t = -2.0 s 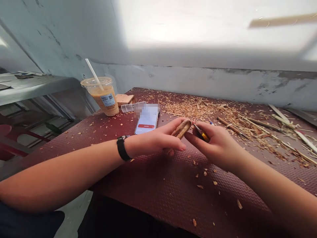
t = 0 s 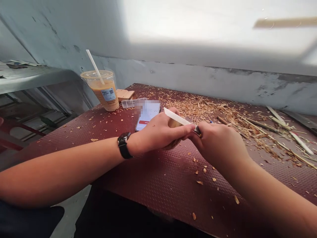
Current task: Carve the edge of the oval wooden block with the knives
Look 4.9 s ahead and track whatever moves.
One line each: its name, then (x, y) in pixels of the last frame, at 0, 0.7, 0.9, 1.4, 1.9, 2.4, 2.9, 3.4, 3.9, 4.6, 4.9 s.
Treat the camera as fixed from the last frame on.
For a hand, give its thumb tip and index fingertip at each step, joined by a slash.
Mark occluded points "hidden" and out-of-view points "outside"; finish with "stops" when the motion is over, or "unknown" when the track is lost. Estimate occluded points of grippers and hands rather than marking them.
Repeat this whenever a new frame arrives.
oval wooden block: (175, 125) (178, 132) (177, 130) (181, 135) (180, 134) (176, 130) (179, 134) (176, 128) (178, 132) stops
yellow and black utility knife: (195, 128) (190, 139) (191, 137) (190, 141) (191, 142) (190, 136) (191, 141) (193, 135) stops
left hand: (197, 129)/(184, 127) (198, 146)/(183, 133) (197, 142)/(180, 131) (199, 149)/(185, 130) (200, 150)/(183, 130) (196, 141)/(178, 128) (199, 146)/(182, 132) (197, 140)/(178, 128) stops
right hand: (190, 131)/(201, 138) (193, 144)/(197, 147) (194, 140)/(199, 145) (192, 147)/(199, 148) (195, 146)/(200, 150) (194, 139)/(200, 145) (191, 143)/(201, 146) (191, 138)/(201, 144) (190, 141)/(200, 145) stops

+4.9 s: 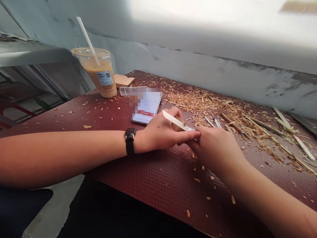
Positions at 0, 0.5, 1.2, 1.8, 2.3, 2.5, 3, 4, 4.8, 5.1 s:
oval wooden block: (177, 126) (178, 126) (182, 129) (181, 131) (178, 126) (181, 132) (178, 125) (182, 134) (181, 130) (176, 125)
yellow and black utility knife: (191, 130) (192, 131) (192, 135) (193, 140) (193, 137) (192, 140) (193, 135) (195, 143) (192, 140) (190, 134)
left hand: (201, 138)/(182, 126) (202, 138)/(183, 126) (202, 143)/(187, 133) (202, 148)/(185, 118) (202, 145)/(182, 123) (204, 149)/(185, 124) (203, 144)/(183, 123) (205, 154)/(187, 124) (204, 149)/(185, 123) (199, 140)/(181, 121)
right hand: (190, 136)/(199, 143) (192, 136)/(200, 143) (197, 139)/(202, 141) (199, 143)/(205, 147) (200, 141)/(204, 148) (199, 142)/(203, 146) (195, 139)/(202, 146) (198, 146)/(206, 148) (194, 143)/(202, 148) (193, 137)/(199, 143)

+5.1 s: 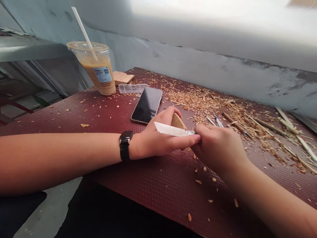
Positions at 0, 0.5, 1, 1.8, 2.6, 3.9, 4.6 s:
oval wooden block: (177, 124) (183, 122) (183, 123) (181, 119) (181, 125) (182, 120) (183, 118)
yellow and black utility knife: (192, 134) (197, 130) (193, 132) (194, 130) (197, 126) (193, 129) (193, 127)
left hand: (202, 140)/(183, 120) (208, 141)/(191, 121) (204, 139)/(189, 128) (206, 134)/(183, 128) (206, 133)/(185, 127) (204, 134)/(186, 124) (207, 134)/(187, 124)
right hand: (195, 136)/(201, 143) (193, 135)/(203, 141) (201, 134)/(203, 140) (197, 133)/(203, 139) (194, 130)/(202, 138) (194, 133)/(202, 139) (192, 131)/(202, 137)

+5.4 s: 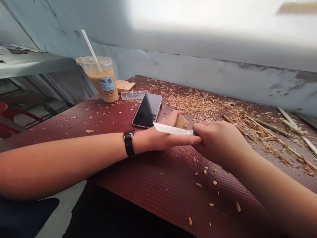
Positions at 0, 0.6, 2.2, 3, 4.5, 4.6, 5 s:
oval wooden block: (181, 124) (177, 120) (183, 121) (184, 133) (179, 136) (178, 136) (183, 131)
yellow and black utility knife: (191, 133) (189, 127) (190, 128) (190, 130) (189, 129) (190, 129) (189, 125)
left hand: (200, 141)/(189, 117) (199, 132)/(184, 122) (204, 136)/(189, 131) (207, 137)/(193, 147) (204, 137)/(194, 141) (205, 139)/(192, 141) (202, 130)/(187, 139)
right hand: (194, 136)/(200, 141) (194, 131)/(198, 137) (199, 131)/(200, 136) (199, 134)/(195, 135) (191, 133)/(193, 136) (192, 133)/(194, 136) (197, 130)/(194, 131)

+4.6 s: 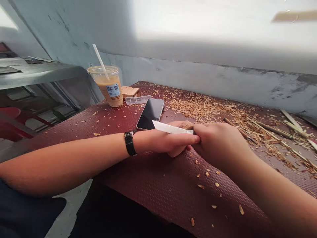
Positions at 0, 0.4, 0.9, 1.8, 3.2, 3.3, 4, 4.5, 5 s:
oval wooden block: (180, 138) (184, 134) (183, 137) hidden (175, 138) (175, 137) (185, 136) (182, 131) (182, 130)
yellow and black utility knife: (191, 132) (191, 128) (190, 130) (192, 130) (218, 119) (215, 119) (213, 120) stops
left hand: (204, 141)/(193, 143) (202, 132)/(188, 141) (204, 133)/(190, 140) unknown
right hand: (193, 135)/(195, 139) (198, 133)/(195, 134) (198, 133)/(198, 136) (195, 133)/(193, 131) (204, 118)/(214, 125) (202, 120)/(211, 126) (202, 122)/(209, 129) (199, 124)/(204, 129) (202, 124)/(209, 130)

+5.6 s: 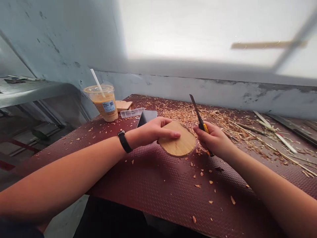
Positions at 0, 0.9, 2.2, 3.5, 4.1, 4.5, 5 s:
oval wooden block: (177, 139) hidden (174, 172) (181, 149) (175, 145) (177, 145) (178, 150)
yellow and black utility knife: (202, 126) (203, 128) (195, 145) (197, 132) (198, 141) (192, 149) (199, 141)
right hand: (193, 128)/(200, 134) (193, 131)/(202, 141) (186, 148)/(177, 149) (190, 133)/(197, 141) (192, 148)/(195, 148) (191, 159)/(198, 163) (202, 141)/(204, 153)

